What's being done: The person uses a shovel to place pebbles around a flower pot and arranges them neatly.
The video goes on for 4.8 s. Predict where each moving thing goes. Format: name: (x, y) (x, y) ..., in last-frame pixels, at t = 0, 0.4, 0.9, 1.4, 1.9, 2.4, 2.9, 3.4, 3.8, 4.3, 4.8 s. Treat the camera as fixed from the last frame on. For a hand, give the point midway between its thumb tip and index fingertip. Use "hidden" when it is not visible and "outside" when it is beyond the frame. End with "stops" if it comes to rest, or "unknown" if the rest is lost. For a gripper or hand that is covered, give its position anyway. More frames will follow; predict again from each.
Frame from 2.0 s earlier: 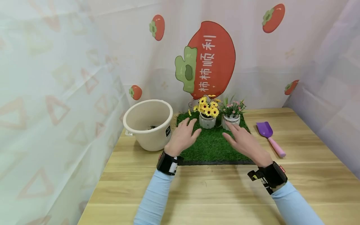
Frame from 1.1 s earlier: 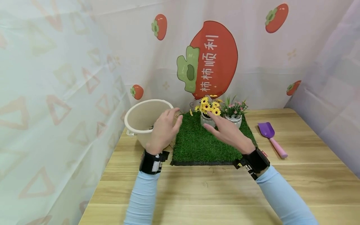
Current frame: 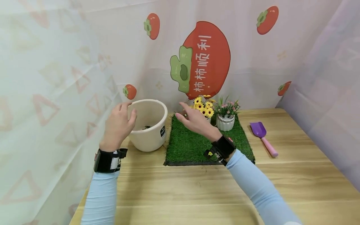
cream plastic bucket: (145, 126) (145, 126) (145, 126) (145, 125) (144, 125) (144, 125) (145, 124) (148, 125) (151, 126) (156, 130) (160, 133)
left hand: (129, 106) (112, 107) (111, 106) (114, 112) (117, 121) (116, 122) (116, 116) (118, 120) (121, 122) (125, 124) (129, 127)
right hand: (175, 109) (166, 109) (164, 108) (162, 108) (162, 107) (161, 110) (163, 107) (166, 107) (170, 107) (175, 111) (179, 114)

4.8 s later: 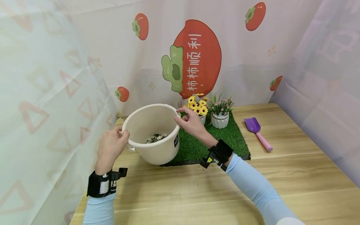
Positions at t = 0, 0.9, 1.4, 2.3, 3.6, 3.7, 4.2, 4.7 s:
cream plastic bucket: (153, 134) (160, 140) stops
left hand: (121, 130) (130, 136) (131, 136) (131, 131) (133, 125) stops
right hand: (172, 114) (179, 120) (180, 122) (192, 118) (236, 120) (238, 120) (251, 121) (262, 125)

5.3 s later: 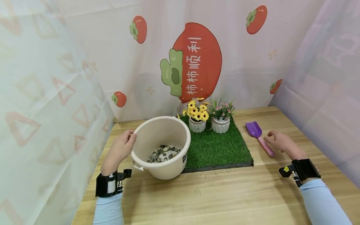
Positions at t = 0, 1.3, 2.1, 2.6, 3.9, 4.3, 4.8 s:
purple shovel with pink handle: (259, 137) (259, 137) (264, 136) (267, 133) (269, 126) (266, 123) (252, 118)
right hand: (265, 138) (261, 146) (265, 141) (270, 138) (273, 130) (271, 127) (260, 121)

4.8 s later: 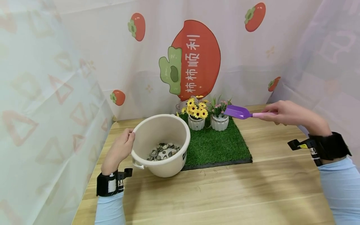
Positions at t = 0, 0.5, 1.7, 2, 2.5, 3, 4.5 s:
purple shovel with pink handle: (251, 115) (235, 116) (202, 119) (194, 119) (182, 120) (177, 122) (174, 137)
right hand: (259, 118) (242, 120) (209, 119) (200, 121) (185, 119) (179, 120) (172, 132)

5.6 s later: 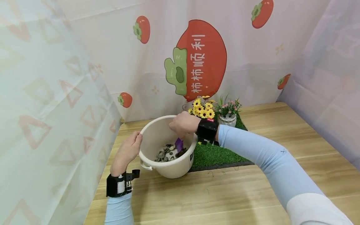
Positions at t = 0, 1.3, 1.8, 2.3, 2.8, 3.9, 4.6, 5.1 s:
purple shovel with pink handle: (181, 139) (175, 143) (172, 148) (171, 150) (171, 150) (170, 148) (173, 146) (171, 142)
scoop of pebbles: hidden hidden hidden (159, 158) (159, 158) (157, 157) (157, 154) (154, 149)
right hand: (179, 133) (173, 141) (173, 149) (171, 151) (171, 150) (171, 148) (175, 145) (173, 141)

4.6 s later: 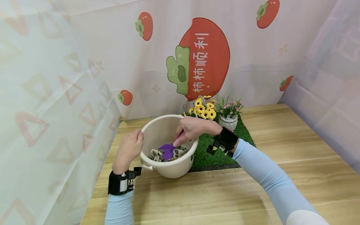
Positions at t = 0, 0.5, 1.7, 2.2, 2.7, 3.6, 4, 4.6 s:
purple shovel with pink handle: (173, 146) (172, 142) (179, 128) (187, 123) (193, 121) (201, 115) (207, 114) (212, 115)
scoop of pebbles: (157, 154) (154, 149) (160, 133) (167, 127) (174, 123) (183, 115) (188, 113) (193, 112)
right hand: (175, 145) (173, 141) (182, 128) (191, 123) (197, 119) (207, 114) (212, 112) (218, 113)

